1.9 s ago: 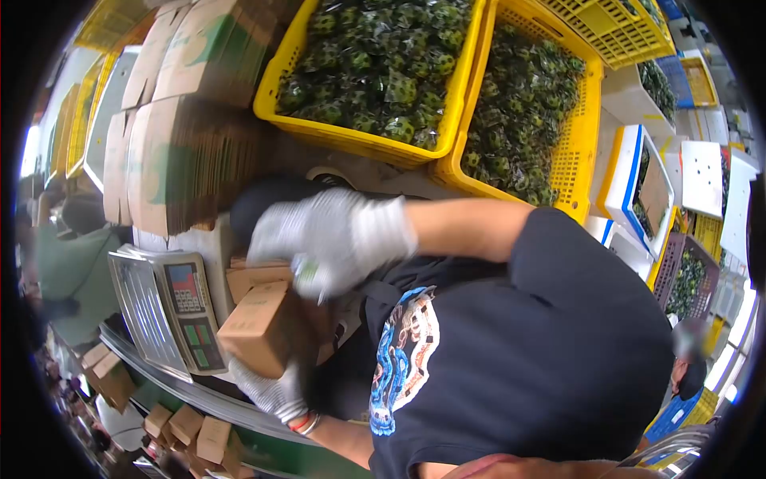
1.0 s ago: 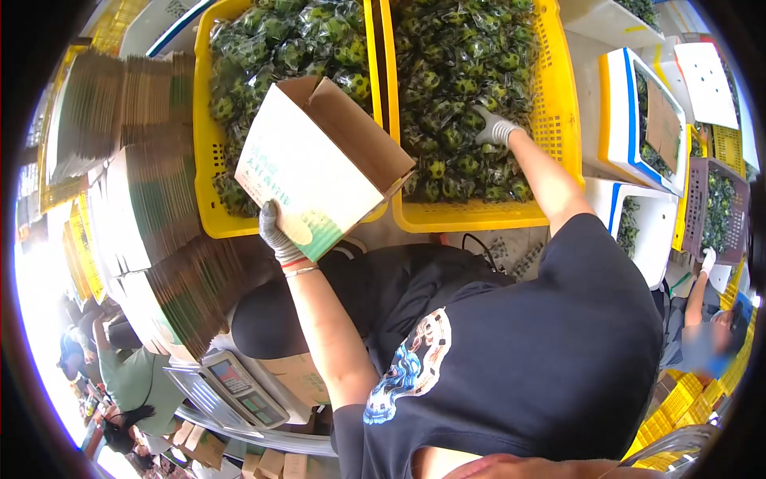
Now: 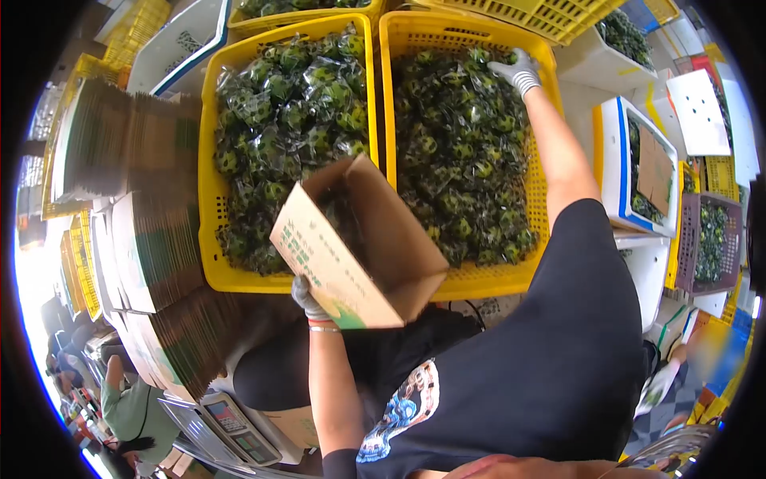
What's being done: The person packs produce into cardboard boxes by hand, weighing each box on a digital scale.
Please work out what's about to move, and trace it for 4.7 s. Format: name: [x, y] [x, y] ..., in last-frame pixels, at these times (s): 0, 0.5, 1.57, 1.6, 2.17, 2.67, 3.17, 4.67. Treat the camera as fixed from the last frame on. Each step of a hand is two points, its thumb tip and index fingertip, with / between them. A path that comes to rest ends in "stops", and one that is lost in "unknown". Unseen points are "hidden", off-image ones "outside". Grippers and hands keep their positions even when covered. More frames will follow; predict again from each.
printed cardboard box: [357, 243] [357, 262] [362, 264] [362, 263] [355, 228] [353, 242] [344, 255] [361, 259]
handful of wrapped limes: [341, 222] [345, 256] [350, 257] [350, 256] [354, 267] [357, 278] [342, 286] [360, 292]
handful of wrapped limes: [503, 60] [493, 61] [492, 74] [490, 80] [452, 120] [349, 215] [333, 225] hidden
handful of wrapped limes: hidden hidden hidden hidden hidden [463, 78] [471, 140] [356, 226]
right hand: [492, 65]/[517, 47] [473, 69]/[494, 58] [498, 85]/[494, 67] [496, 91]/[490, 71] [453, 149]/[452, 119] [455, 74]/[463, 60] [451, 125]/[455, 113] [410, 62]/[418, 56]

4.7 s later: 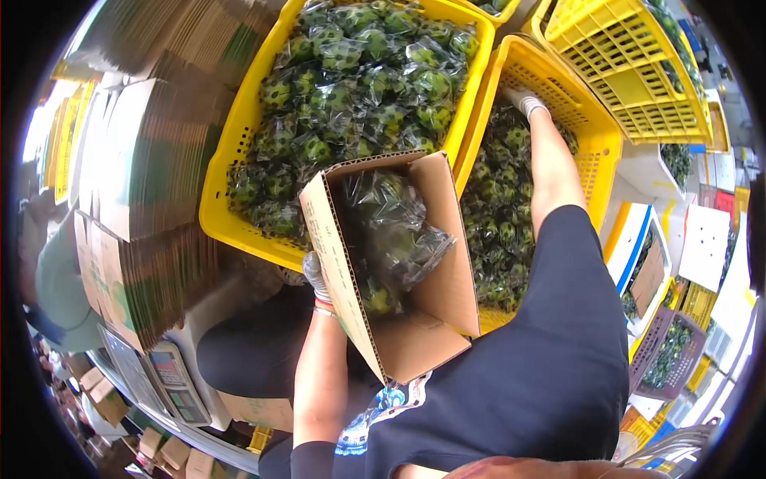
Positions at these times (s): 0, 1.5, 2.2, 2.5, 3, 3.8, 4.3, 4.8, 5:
printed cardboard box: [389, 263] [215, 376] [186, 383] [135, 418] [133, 401] stops
plastic-wrapped lime: hidden [268, 420] [200, 403] [133, 432] hidden hidden hidden hidden hidden
plastic-wrapped lime: hidden hidden hidden hidden hidden hidden hidden [466, 230] [460, 269]
left hand: [310, 256]/[331, 237] [207, 406]/[197, 377] [221, 439]/[196, 415] outside/[143, 466] [153, 461]/[148, 456] [177, 465]/[172, 458] [178, 442]/[171, 439] [176, 442]/[171, 438] [175, 445]/[168, 444]
right hand: [501, 88]/[507, 85] [282, 434]/[235, 407] [253, 430]/[230, 420] [168, 410]/[120, 389] [150, 411]/[125, 404] [356, 210]/[364, 177] [471, 183]/[480, 165] [449, 252]/[454, 224] [466, 295]/[460, 230]

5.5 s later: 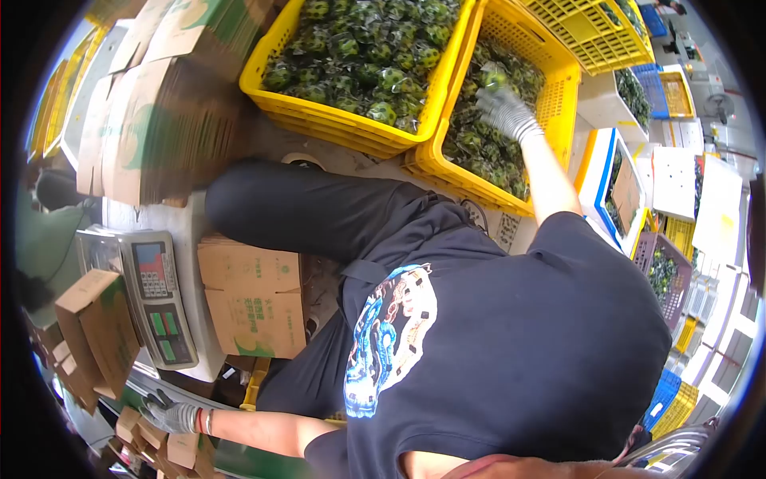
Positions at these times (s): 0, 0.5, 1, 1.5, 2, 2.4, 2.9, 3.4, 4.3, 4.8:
printed cardboard box: [99, 331] [99, 331] [99, 331] [99, 331] [99, 331] [99, 331] [88, 335] [89, 325] [213, 467] [212, 464]
plastic-wrapped lime: [493, 79] [479, 113] hidden [95, 393] hidden hidden hidden hidden hidden hidden
left hand: [151, 398]/[142, 398] [143, 390]/[139, 393] [122, 391]/[104, 409] [129, 415]/[119, 428] [124, 407]/[112, 414] [115, 392]/[99, 404] [101, 387]/[102, 380] [111, 409]/[111, 399] [215, 450]/[233, 466] [240, 343]/[243, 358]
right hand: [491, 97]/[481, 90] [475, 122]/[471, 106] unknown

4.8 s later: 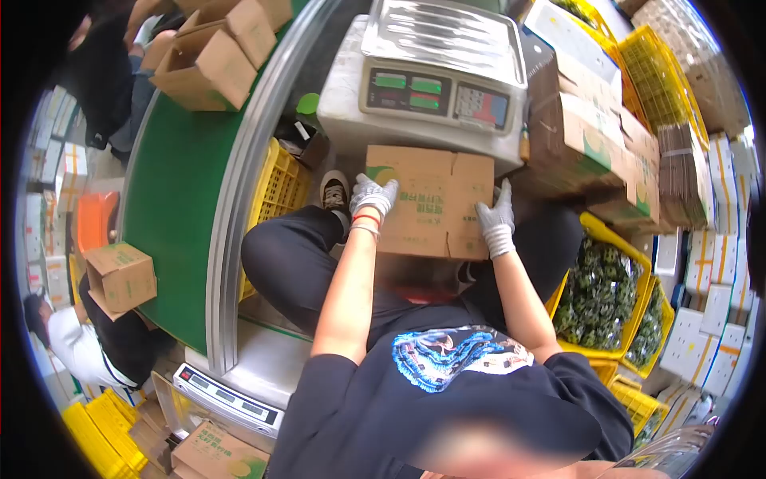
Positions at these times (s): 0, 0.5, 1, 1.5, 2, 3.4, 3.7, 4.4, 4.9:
printed cardboard box: [429, 202] [461, 193] [465, 206] [466, 211] [459, 208] [491, 227] [497, 188] [585, 335] [585, 335]
handful of wrapped limes: hidden hidden hidden hidden hidden hidden hidden [543, 386] [605, 329]
left hand: [393, 181]/[359, 172] [387, 201]/[392, 179] [460, 243]/[428, 194] [426, 241]/[433, 230] [416, 219]/[392, 185] [474, 246]/[519, 196] [505, 207]/[521, 137] [599, 310]/[591, 309] [595, 295]/[594, 303]
right hand: [479, 203]/[505, 179] [533, 190]/[535, 176] [505, 211]/[510, 161] [508, 236]/[511, 210] [497, 251]/[500, 217] [576, 274]/[605, 261] [545, 378]/[558, 389] [537, 387]/[544, 389] [603, 379]/[614, 375]

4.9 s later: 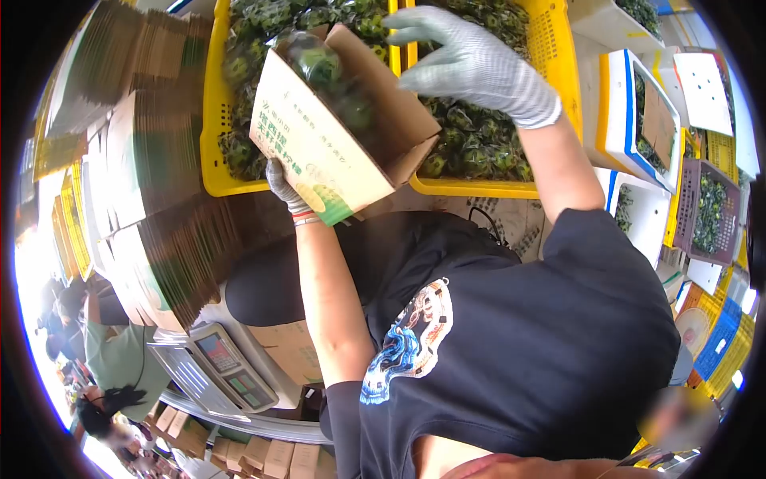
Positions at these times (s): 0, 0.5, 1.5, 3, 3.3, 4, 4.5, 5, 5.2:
printed cardboard box: [341, 126] [320, 126] [269, 165] [156, 348] [178, 421] [193, 406] stops
handful of wrapped limes: [318, 67] [290, 100] [221, 147] hidden hidden hidden hidden hidden hidden
handful of wrapped limes: hidden [438, 143] [316, 188] hidden hidden hidden hidden hidden hidden
plastic-wrapped lime: hidden hidden hidden [162, 329] [159, 403] [177, 416] [180, 416] [204, 387] [232, 397]
left hand: [267, 167]/[286, 127] [254, 181]/[267, 140] [238, 213]/[240, 162] [204, 352]/[173, 323] [216, 463]/[189, 442] [234, 463]/[231, 462] [243, 455]/[239, 451] stops
right hand: [408, 83]/[396, 29] [455, 160]/[440, 128] [418, 121]/[424, 91] [252, 338]/[193, 322] [206, 384]/[158, 378] [149, 397]/[142, 403] [185, 423]/[170, 417] [196, 411]/[187, 398] [228, 417]/[220, 413]

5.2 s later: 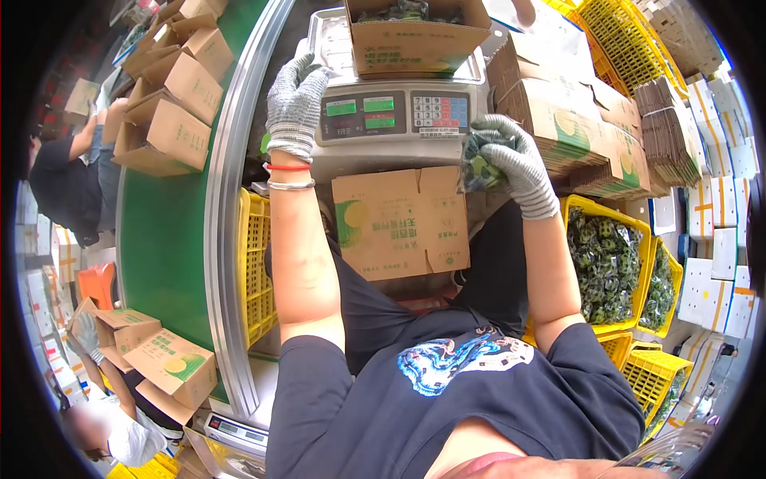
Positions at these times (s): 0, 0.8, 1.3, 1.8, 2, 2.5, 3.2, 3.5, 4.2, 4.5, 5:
printed cardboard box: [416, 36] [416, 36] [416, 36] [416, 36] [416, 36] [416, 36] [416, 36] [416, 36] [416, 36] [404, 24] [333, 18]
plastic-wrapped lime: [485, 159] [398, 224] stops
plastic-wrapped lime: hidden hidden [576, 296] [594, 263] [607, 197] [430, 5] hidden hidden hidden hidden hidden
plastic-wrapped lime: hidden hidden hidden hidden outside [316, 53] [442, 153] [425, 210] stops
left hand: [321, 68]/[313, 55] [358, 32]/[355, 22] [390, 10]/[374, 5] [407, 5]/outside outside [289, 60]/[295, 52] [314, 67]/[316, 57] [316, 75]/[304, 64] [335, 32]/[325, 15] [374, 5]/[376, 7] [243, 33]/[252, 37]
right hand: [488, 147]/[478, 125] [472, 216]/[474, 188] [574, 294]/[581, 295] [588, 258]/[599, 252] [597, 203]/[615, 179] [446, 5]/outside [440, 173]/[440, 135] [428, 195]/[426, 151] [477, 32]/outside [453, 43]/[445, 14] [384, 71]/[378, 11]

